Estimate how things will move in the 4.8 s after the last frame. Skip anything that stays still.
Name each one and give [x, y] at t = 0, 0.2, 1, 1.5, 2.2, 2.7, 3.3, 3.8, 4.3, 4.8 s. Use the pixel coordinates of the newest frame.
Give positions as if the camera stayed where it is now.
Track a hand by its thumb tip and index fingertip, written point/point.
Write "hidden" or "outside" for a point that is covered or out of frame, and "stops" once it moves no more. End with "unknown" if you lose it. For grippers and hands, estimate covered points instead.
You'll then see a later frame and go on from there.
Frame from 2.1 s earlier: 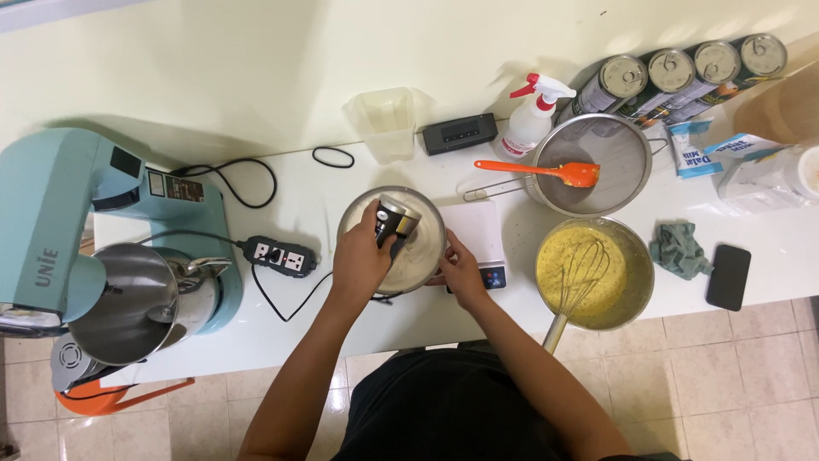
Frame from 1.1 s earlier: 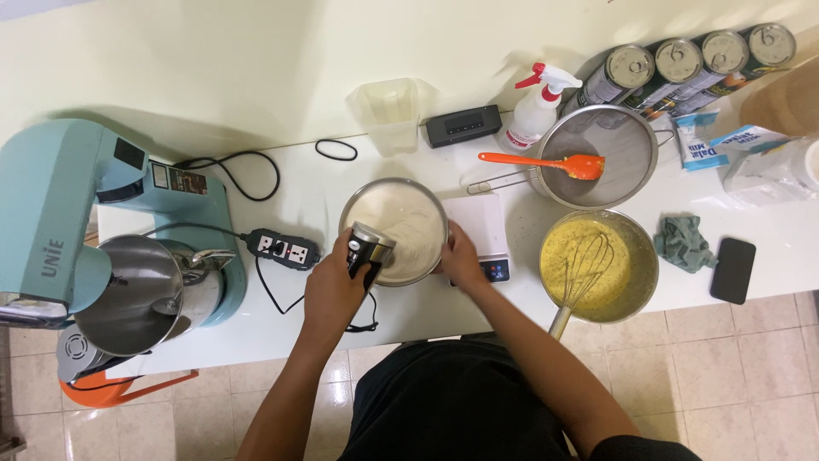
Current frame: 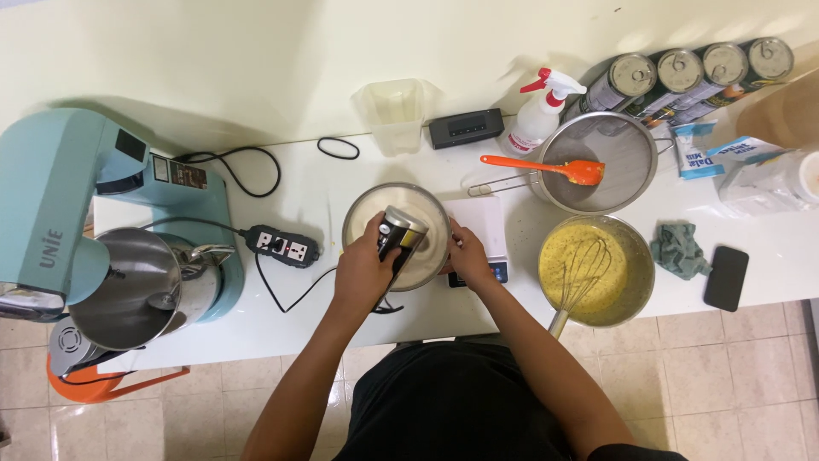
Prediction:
black and silver electric hand mixer: [399, 238] [397, 236] [410, 224] [406, 218] [404, 216] [405, 232] [400, 231] [409, 237] [415, 224] [417, 226]
left hand: [398, 251]/[380, 211] [397, 250]/[380, 211] [408, 240]/[391, 200] [409, 229]/[392, 193] [405, 230]/[388, 193] [405, 242]/[391, 203] [401, 244]/[384, 205] [408, 248]/[395, 208] [412, 240]/[399, 199] [414, 239]/[404, 198]
right hand: [446, 238]/[444, 215] [447, 239]/[444, 217] [451, 228]/[444, 207] [446, 247]/[445, 220] [443, 246]/[445, 222] [446, 231]/[442, 210] [452, 216]/[450, 194] [437, 259]/[446, 226] [446, 234]/[446, 204] [439, 262]/[451, 229]

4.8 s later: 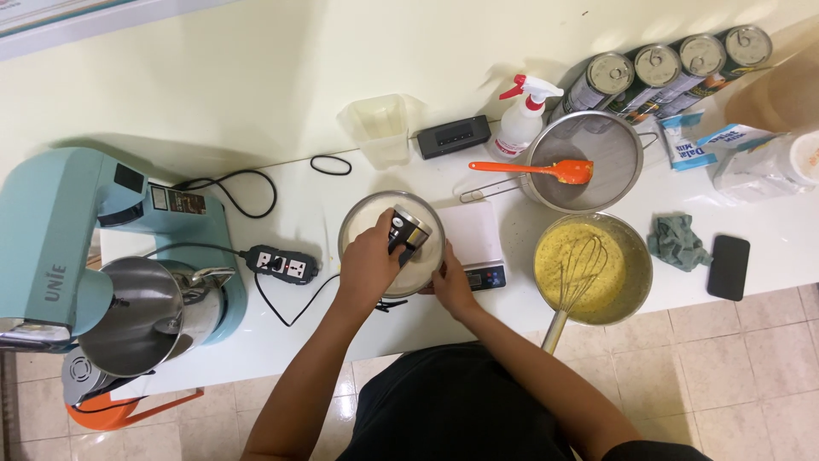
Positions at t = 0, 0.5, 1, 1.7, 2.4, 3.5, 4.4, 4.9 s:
right hand: [433, 269]/[443, 236] [449, 254]/[448, 231] [434, 271]/[440, 240] [434, 271]/[440, 239] [449, 249]/[450, 227] [435, 275]/[434, 251] [437, 257]/[441, 224] [438, 254]/[441, 225]

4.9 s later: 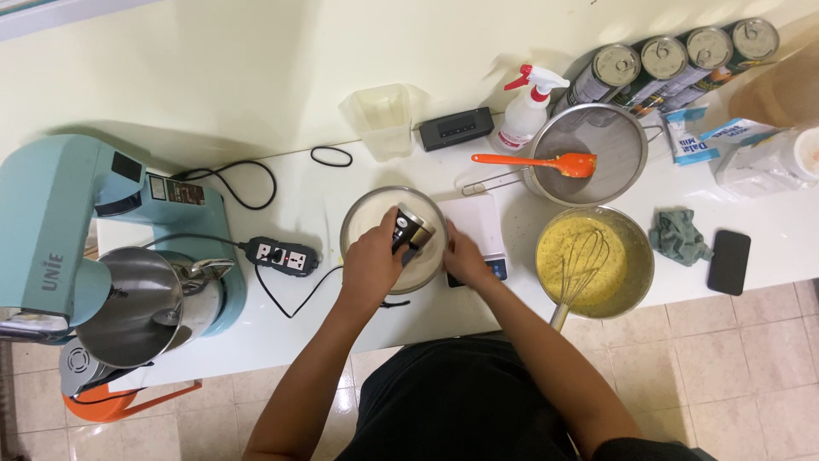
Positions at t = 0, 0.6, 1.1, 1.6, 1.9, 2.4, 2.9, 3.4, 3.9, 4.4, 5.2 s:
black and silver electric hand mixer: [408, 234] [414, 233] [406, 238] [368, 245] [392, 223] [395, 224] [389, 234] [384, 228] [409, 213] [377, 238] [386, 218]
left hand: [405, 249]/[393, 207] [411, 249]/[398, 206] [405, 254]/[391, 211] [371, 257]/[351, 219] [392, 235]/[370, 199] [394, 236]/[374, 201] [388, 242]/[372, 204] [385, 239]/[369, 202] [409, 224]/[392, 186] [379, 248]/[362, 211] [387, 229]/[368, 192]
right hand: [440, 246]/[443, 217] [453, 232]/[452, 208] [443, 244]/[455, 201] [418, 283]/[454, 209] stops

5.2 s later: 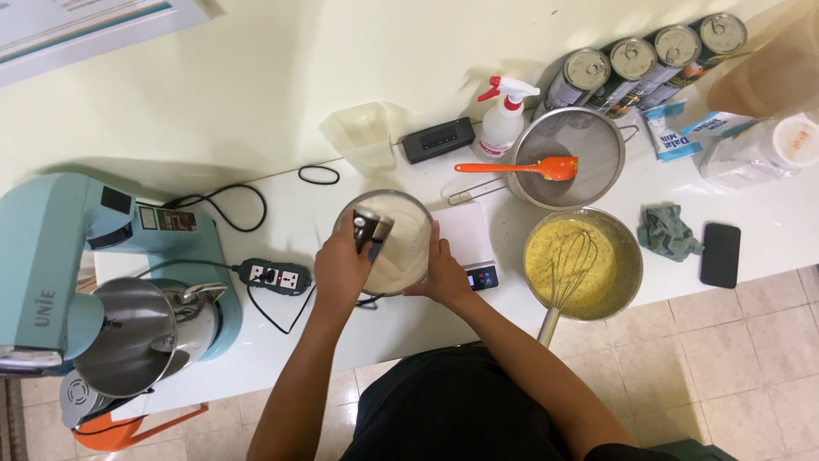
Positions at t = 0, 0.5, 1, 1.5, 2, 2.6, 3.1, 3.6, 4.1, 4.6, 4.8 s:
black and silver electric hand mixer: [369, 234] [374, 253] [381, 240] [384, 234] [383, 229] [369, 242] [370, 245] [373, 247] [376, 243] stops
left hand: [370, 245]/[350, 210] [374, 262]/[360, 223] [381, 251]/[365, 213] [383, 241]/[368, 204] [380, 223]/[365, 202] [353, 229]/[351, 215] [355, 234]/[352, 219] [358, 234]/[355, 220] [363, 231]/[361, 219] [370, 226]/[367, 214] [370, 225]/[367, 213]
right hand: [405, 298]/[440, 221] [404, 297]/[440, 222] [409, 290]/[443, 223] [419, 275]/[426, 240] stops

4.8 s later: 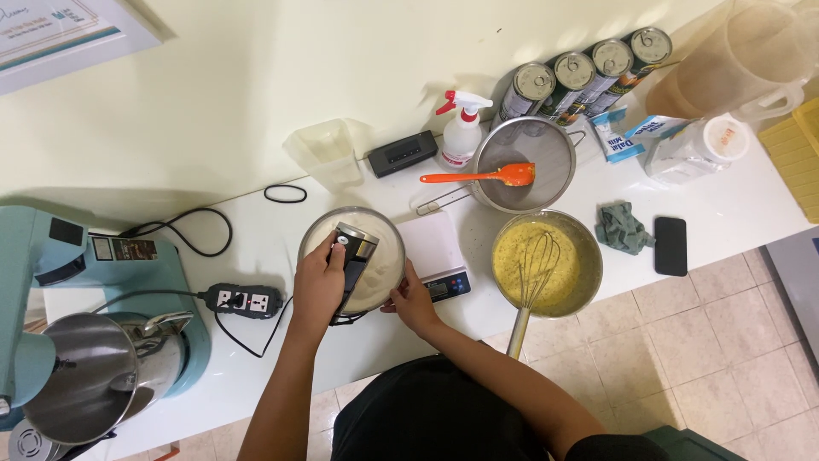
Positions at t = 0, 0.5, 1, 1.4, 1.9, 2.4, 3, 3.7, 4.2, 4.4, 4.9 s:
left hand: [339, 243]/[336, 231] [338, 242]/[337, 231] [340, 242]/[337, 230] [340, 241]/[337, 231] [340, 241]/[337, 230] [340, 241]/[337, 231] [340, 237]/[337, 225] [354, 269]/[322, 230] [349, 262]/[328, 248] [346, 263]/[327, 248] [355, 261]/[336, 251]
right hand: [391, 291]/[399, 254] [391, 291]/[398, 256] [391, 291]/[398, 255] [391, 291]/[399, 254] [391, 290]/[401, 254] [392, 289]/[403, 255] [392, 284]/[400, 251] [409, 264]/[412, 236] [335, 243]/[331, 232] [332, 245]/[330, 237] [343, 248]/[341, 243]

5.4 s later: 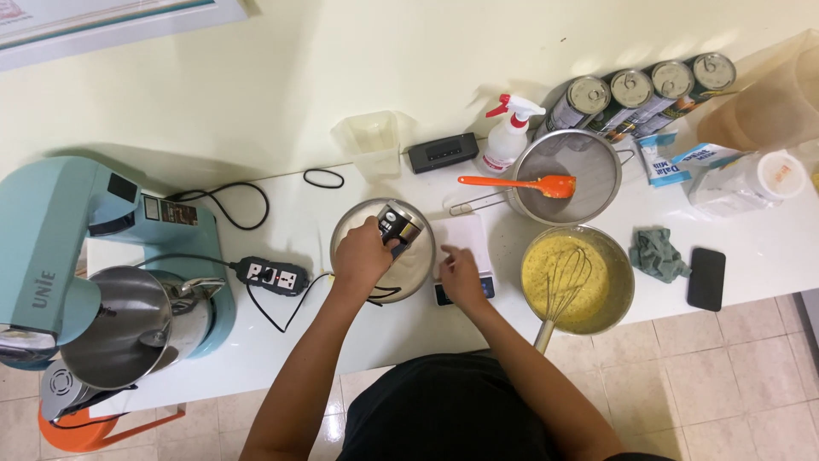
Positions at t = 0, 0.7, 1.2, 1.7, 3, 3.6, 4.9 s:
black and silver electric hand mixer: [395, 232] [370, 240] [374, 238] [377, 229] [380, 239] [374, 244] [392, 239]
left hand: [397, 245]/[376, 239] [372, 251]/[350, 245] [376, 250]/[356, 244] [381, 243]/[360, 243] [382, 254]/[361, 247] [377, 260]/[358, 254] [392, 251]/[372, 244]
right hand: [443, 260]/[441, 245] [423, 273]/[434, 241] [425, 277]/[435, 239] [409, 300]/[437, 229] [409, 301]/[438, 231] [410, 301]/[438, 231] [420, 279]/[435, 240]

